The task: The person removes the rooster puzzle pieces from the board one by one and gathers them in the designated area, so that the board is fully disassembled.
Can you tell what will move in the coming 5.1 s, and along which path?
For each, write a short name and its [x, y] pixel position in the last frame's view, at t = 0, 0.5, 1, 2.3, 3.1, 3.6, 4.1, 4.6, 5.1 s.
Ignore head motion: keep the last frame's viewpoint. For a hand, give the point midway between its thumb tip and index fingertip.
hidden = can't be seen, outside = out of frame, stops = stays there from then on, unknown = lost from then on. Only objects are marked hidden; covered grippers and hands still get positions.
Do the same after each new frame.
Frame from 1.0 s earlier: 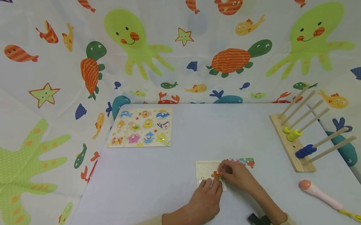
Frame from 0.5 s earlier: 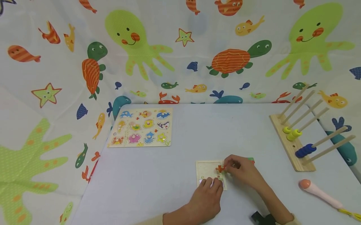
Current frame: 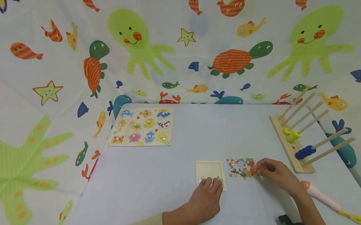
purple corner jigsaw piece: [200, 182] [200, 182] [200, 182] [200, 182] [200, 182] [202, 184] [202, 184] [222, 175] [234, 184]
left hand: [215, 191] [215, 192] [215, 191] [217, 192] [217, 203] [217, 205] [214, 206] [215, 202] [215, 202]
right hand: [254, 169] [254, 171] [253, 171] [241, 168] [203, 182] [203, 182] [203, 184] [223, 174] [234, 183]

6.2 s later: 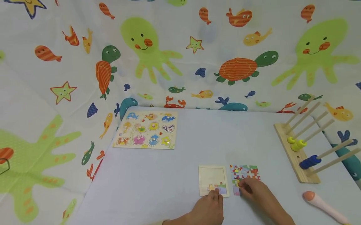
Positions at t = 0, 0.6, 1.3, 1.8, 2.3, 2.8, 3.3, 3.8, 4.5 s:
purple and yellow jigsaw piece: [213, 187] [213, 187] [213, 187] [212, 190] [212, 190] [242, 175] [250, 188] stops
left hand: [218, 207] [219, 206] [221, 209] [223, 211] [224, 214] stops
right hand: [238, 190] [239, 190] [217, 187] [214, 189] [214, 190] [244, 177] [253, 190] stops

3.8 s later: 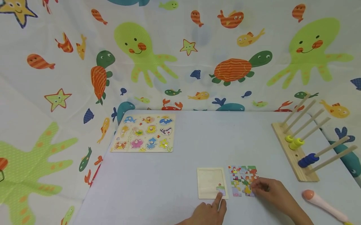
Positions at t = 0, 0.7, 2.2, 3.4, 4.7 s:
purple and green corner jigsaw piece: [221, 191] [221, 191] [221, 189] [221, 189] [260, 192]
right hand: [250, 191] [250, 191] [221, 190] [224, 187] [261, 191]

